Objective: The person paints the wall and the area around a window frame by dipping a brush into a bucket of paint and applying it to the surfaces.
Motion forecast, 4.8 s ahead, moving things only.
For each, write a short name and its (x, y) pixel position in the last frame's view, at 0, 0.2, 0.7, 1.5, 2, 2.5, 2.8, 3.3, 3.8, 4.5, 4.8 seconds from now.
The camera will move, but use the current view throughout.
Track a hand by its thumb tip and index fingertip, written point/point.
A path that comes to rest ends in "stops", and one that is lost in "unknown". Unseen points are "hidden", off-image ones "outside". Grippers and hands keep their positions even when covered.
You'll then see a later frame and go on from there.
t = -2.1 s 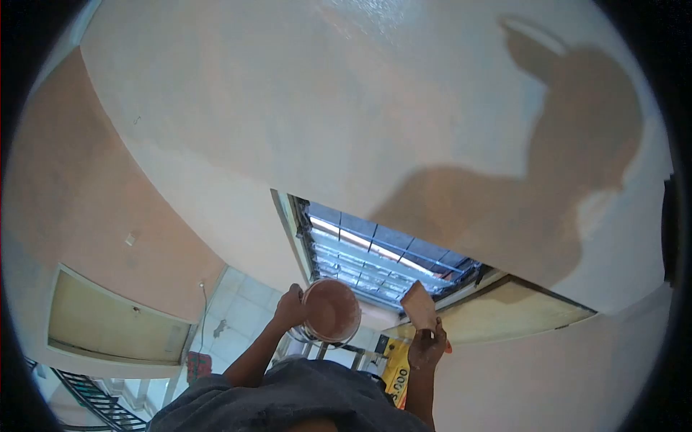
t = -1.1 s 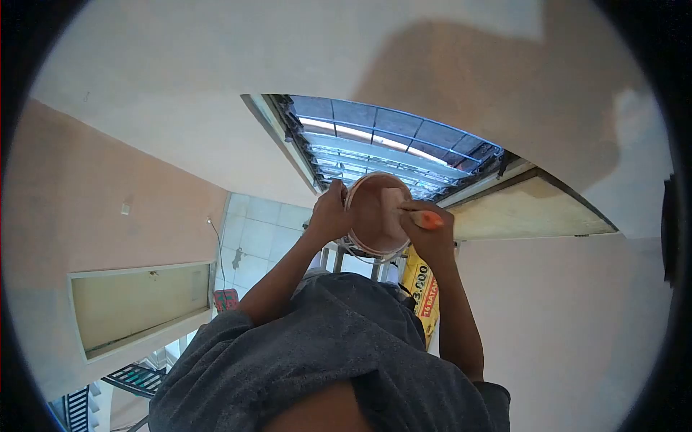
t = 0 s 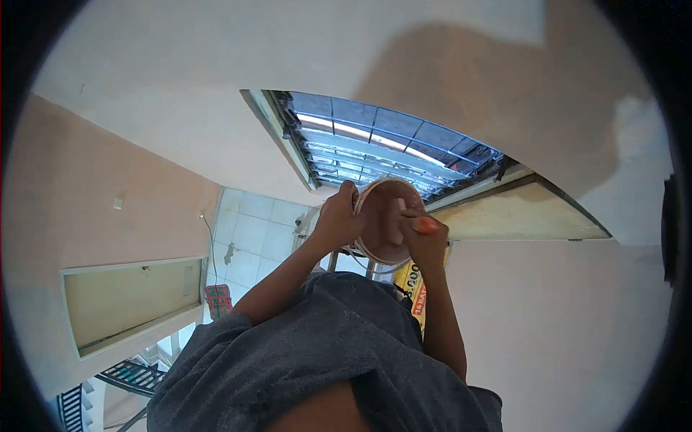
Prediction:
small paint bucket: (387, 220) (388, 224) (395, 222) (399, 213) (398, 213) (395, 219) (391, 221) (398, 218) (397, 219) (389, 223) (386, 224)
wide paintbrush with orange-tipped handle: (405, 221) (414, 235) (451, 254) (458, 225) (567, 133) hidden (621, 66) hidden hidden hidden hidden
left hand: (362, 213)/(353, 199) (366, 212)/(356, 201) (380, 213)/(364, 196) (380, 203)/(366, 187) (376, 201)/(362, 186) (376, 205)/(362, 190) (369, 216)/(356, 197) (389, 220)/(365, 195) (379, 216)/(363, 196) (374, 216)/(359, 197) (371, 215)/(358, 197)
right hand: (404, 221)/(404, 214) (414, 237)/(415, 228) (499, 197)/(495, 191) (474, 243)/(470, 229) (571, 173)/(584, 165) unknown

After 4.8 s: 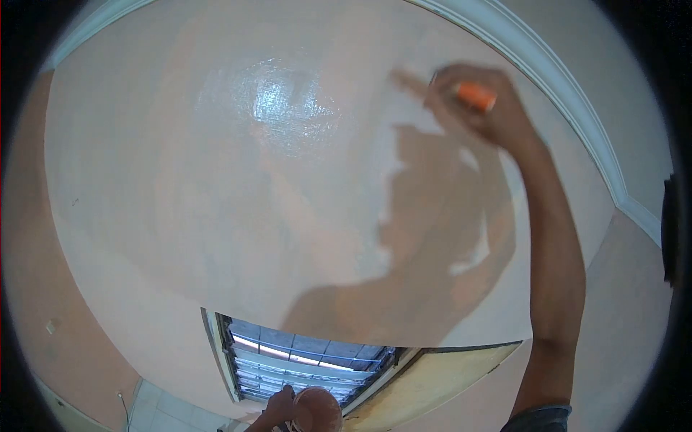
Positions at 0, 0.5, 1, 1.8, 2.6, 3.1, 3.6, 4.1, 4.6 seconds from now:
small paint bucket: (316, 413) (312, 415) (310, 416) (306, 414) (303, 406) (299, 405) (299, 410) (296, 411) (290, 413)
wide paintbrush with orange-tipped handle: (435, 86) (381, 211) (419, 48) (428, 161) (458, 49) (424, 28) (491, 93) (374, 42) (332, 95)
left hand: (303, 407)/(290, 397) (300, 409)/(287, 398) (297, 409)/(284, 398) (297, 410)/(282, 399) (288, 407)/(273, 397) (287, 406)/(272, 396) (288, 407)/(272, 397) (285, 407)/(272, 395) (280, 406)/(268, 395)
right hand: (448, 103)/(442, 91) (403, 228)/(388, 227) (429, 62)/(422, 52) (440, 173)/(432, 162) (475, 45)/(476, 43) (437, 21)/(436, 17) (512, 92)/(509, 90) (397, 59)/(383, 42) (344, 114)/(334, 97)

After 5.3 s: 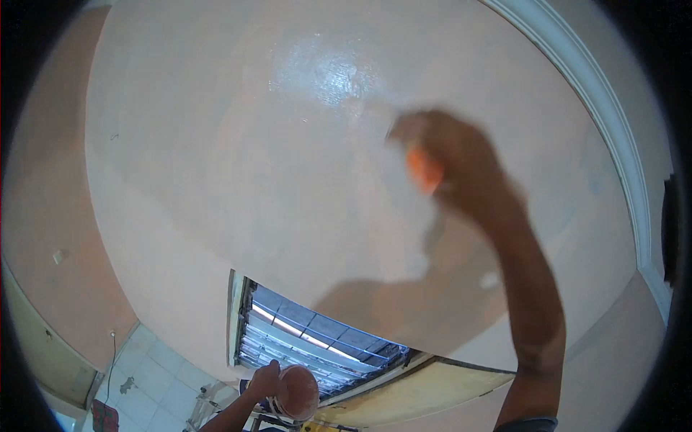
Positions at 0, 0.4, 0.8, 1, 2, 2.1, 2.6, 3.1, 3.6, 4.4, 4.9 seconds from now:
small paint bucket: (294, 393) (298, 394) (297, 395) (298, 393) (295, 398) (295, 398) (293, 399) (290, 401) (288, 398) (277, 396) (272, 389)
wide paintbrush with orange-tipped handle: (398, 135) (463, 122) (424, 231) (494, 152) (490, 223) (427, 286) (510, 247) (399, 344) (465, 289) (407, 347) (418, 346)
left hand: (285, 386)/(275, 372) (288, 387)/(277, 374) (288, 387)/(278, 374) (289, 385)/(278, 373) (283, 389)/(274, 377) (282, 389)/(273, 378) (281, 390)/(271, 378) (279, 392)/(268, 380) (273, 389)/(264, 379) (261, 385)/(254, 377) (256, 376)/(250, 369)
right hand: (412, 155)/(403, 139) (466, 129)/(458, 110) (435, 244)/(429, 239) (489, 172)/(485, 160) (484, 236)/(488, 222) (421, 298)/(426, 286) (503, 267)/(503, 251) (395, 361)/(396, 356) (456, 309)/(459, 300) (409, 358)/(411, 355) (430, 348)/(429, 347)

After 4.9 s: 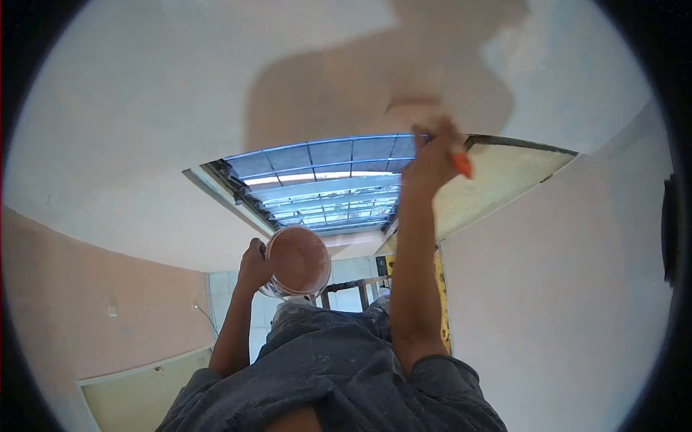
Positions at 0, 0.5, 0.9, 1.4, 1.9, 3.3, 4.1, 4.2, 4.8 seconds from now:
small paint bucket: (296, 262) (293, 257) (282, 251) (274, 252) (267, 254) (259, 259) (257, 262) (258, 263) (287, 266)
wide paintbrush with orange-tipped handle: (429, 125) (409, 156) (368, 126) (358, 165) (371, 83) (316, 186) (329, 165) (342, 193) (501, 136)
left hand: (271, 259)/(262, 255) (267, 252)/(259, 250) (258, 248)/(250, 245) (251, 250)/(243, 248) (245, 254)/(236, 250) (235, 260)/(228, 256) (235, 261)/(227, 259) (237, 260)/(228, 259) (260, 262)/(249, 263)
right hand: (448, 124)/(447, 122) (420, 164)/(425, 158) (381, 119)/(379, 116) (367, 173)/(369, 167) (371, 92)/(377, 85) (320, 189)/(323, 185) (335, 173)/(340, 166) (348, 202)/(351, 196) (520, 158)/(516, 143)

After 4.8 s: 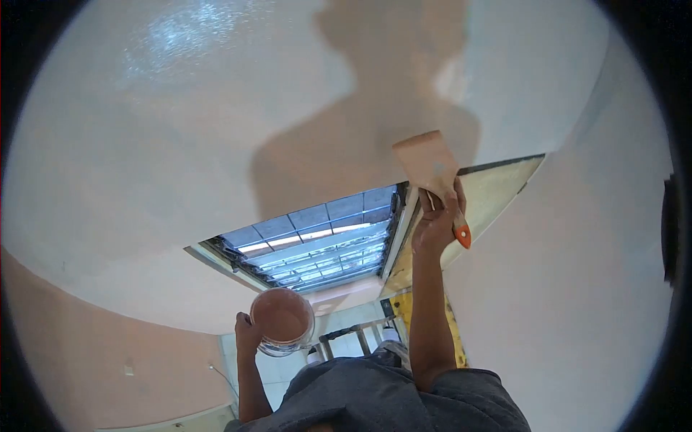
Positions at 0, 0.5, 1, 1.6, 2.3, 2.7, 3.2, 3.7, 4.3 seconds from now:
small paint bucket: (282, 321) (293, 311) (297, 306) (306, 294) (290, 282) (294, 288) (307, 273) (321, 275) (314, 274)
wide paintbrush with orange-tipped handle: (436, 178) (397, 226) (462, 118) (413, 268) hidden (338, 183) (321, 267) (328, 275) (358, 268)
left hand: (258, 320)/(249, 322) (270, 312)/(259, 312) (274, 304)/(264, 305) (293, 292)/(279, 290) (276, 292)/(261, 292) (274, 286)/(259, 284) (285, 268)/(274, 269) (299, 273)/(289, 269) (293, 271)/(284, 267)
right hand: (454, 194)/(454, 179) (408, 234)/(410, 226) (486, 134)/(478, 118) (416, 238)/(404, 232) unknown

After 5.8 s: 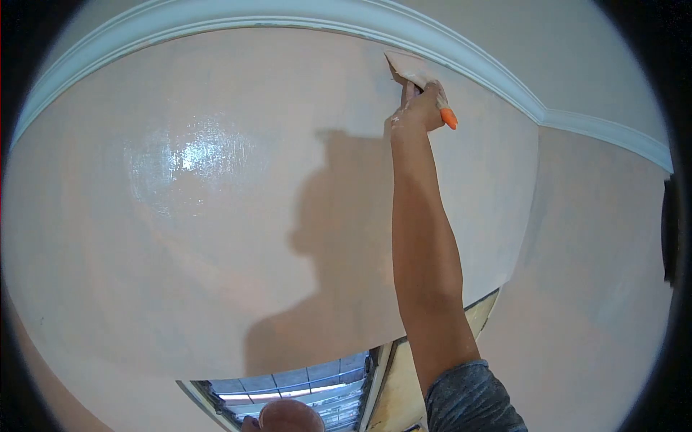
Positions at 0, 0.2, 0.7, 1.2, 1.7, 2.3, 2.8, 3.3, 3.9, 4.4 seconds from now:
small paint bucket: (291, 417) (288, 417) (288, 425) (289, 428) (269, 429) outside outside outside outside outside
wide paintbrush with orange-tipped handle: (419, 80) (418, 78) (418, 93) (429, 105) (420, 70) (391, 131) (404, 102) (383, 303) (383, 321) (384, 333)
left hand: (280, 421)/(262, 424) (289, 409)/(272, 412) (271, 428)/(256, 429) (267, 428)/(253, 429) (251, 429)/outside outside outside outside (263, 430)/(252, 431) outside
right hand: (434, 84)/(433, 85) (431, 82)/(430, 84) (430, 96)/(430, 99) (440, 104)/(443, 99) (430, 75)/(426, 83) (399, 133)/(403, 132) (414, 95)/(418, 96) (395, 303)/(393, 301) (404, 260)/(408, 254) (391, 335)/(391, 334)

